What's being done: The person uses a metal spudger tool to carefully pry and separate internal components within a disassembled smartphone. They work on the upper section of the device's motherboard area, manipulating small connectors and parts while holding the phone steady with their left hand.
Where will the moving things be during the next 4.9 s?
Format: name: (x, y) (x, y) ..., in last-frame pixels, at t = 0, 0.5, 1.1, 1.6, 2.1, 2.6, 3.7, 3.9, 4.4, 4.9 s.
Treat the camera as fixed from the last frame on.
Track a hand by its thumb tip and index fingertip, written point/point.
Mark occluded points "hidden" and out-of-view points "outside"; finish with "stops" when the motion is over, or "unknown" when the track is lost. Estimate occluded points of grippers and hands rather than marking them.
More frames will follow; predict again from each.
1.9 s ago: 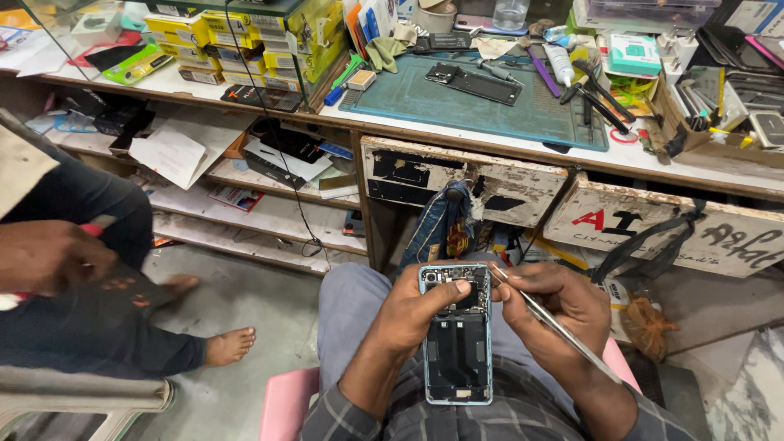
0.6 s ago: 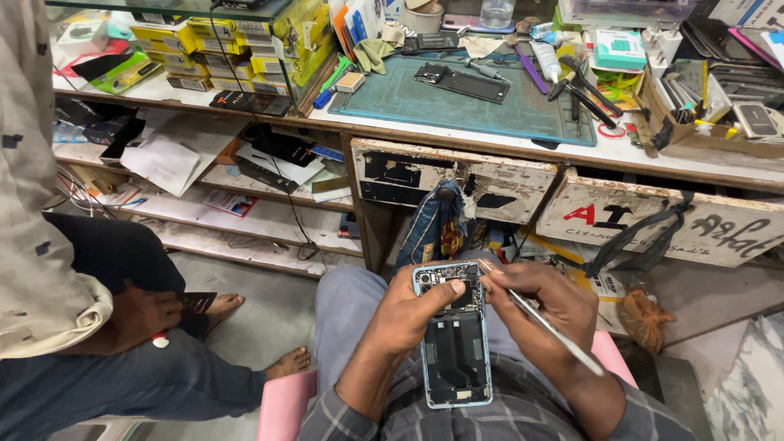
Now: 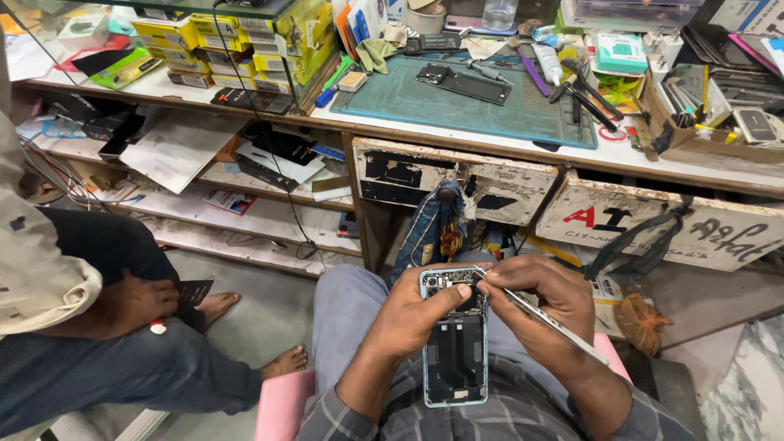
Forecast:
opened light-blue smartphone: (454, 336) (455, 331) (459, 324) (449, 333) (449, 342) (449, 344) (446, 346) (443, 347) stops
long metal tweezer-like pry tool: (544, 316) (549, 313) (551, 317) (552, 304) (551, 304) (552, 309) (556, 301) (561, 304) (559, 309) (558, 309)
left hand: (468, 291)/(485, 271) (467, 287)/(482, 268) (471, 292)/(486, 264) (452, 280)/(476, 267) (456, 287)/(481, 272) (459, 289)/(485, 278) (461, 294)/(485, 278) (459, 299)/(483, 276) (459, 301)/(487, 283) (459, 307)/(490, 291)
right hand: (486, 292)/(492, 281) (492, 283)/(498, 275) (495, 289)/(504, 278) (498, 289)/(499, 262) (496, 291)/(496, 274) (495, 292)/(494, 277) (501, 295)/(501, 282) (507, 300)/(507, 285) (504, 305)/(503, 289) (499, 305)/(499, 290)

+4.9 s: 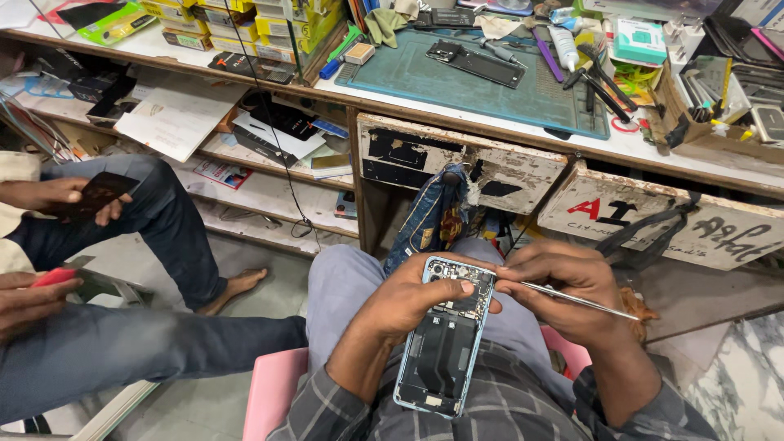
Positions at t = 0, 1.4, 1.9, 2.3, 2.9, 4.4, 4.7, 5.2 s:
long metal tweezer-like pry tool: (567, 296) (552, 291) (562, 292) (565, 289) (566, 290) (556, 275) stops
left hand: (466, 290)/(497, 276) (468, 287)/(492, 272) (465, 288)/(491, 272) (464, 286)/(490, 274) (463, 286)/(486, 271) (458, 267)/(480, 249) stops
right hand: (506, 290)/(507, 275) (493, 288)/(493, 271) (507, 286)/(507, 276) (506, 283)/(510, 276) (504, 283)/(515, 279) (510, 267)/(504, 247) (507, 272)/(505, 252) (515, 265)/(510, 251)

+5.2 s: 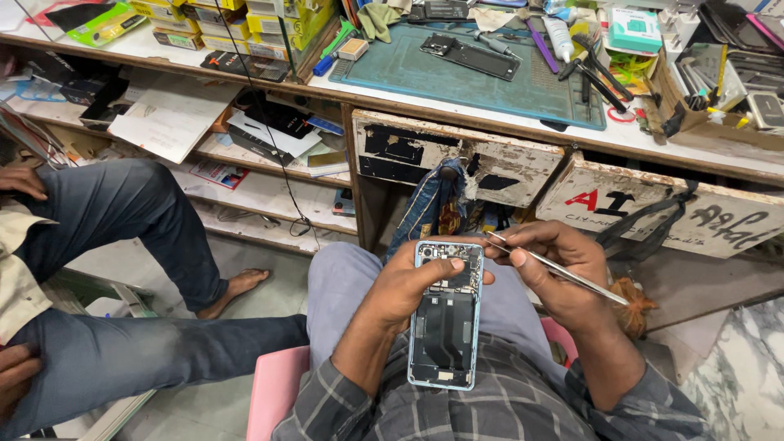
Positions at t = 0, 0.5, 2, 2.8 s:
long metal tweezer-like pry tool: (557, 269) (527, 287) (547, 279) (544, 288)
right hand: (516, 258)/(511, 244) (490, 265)/(496, 249) (501, 262)/(499, 244) (497, 265)/(494, 251)

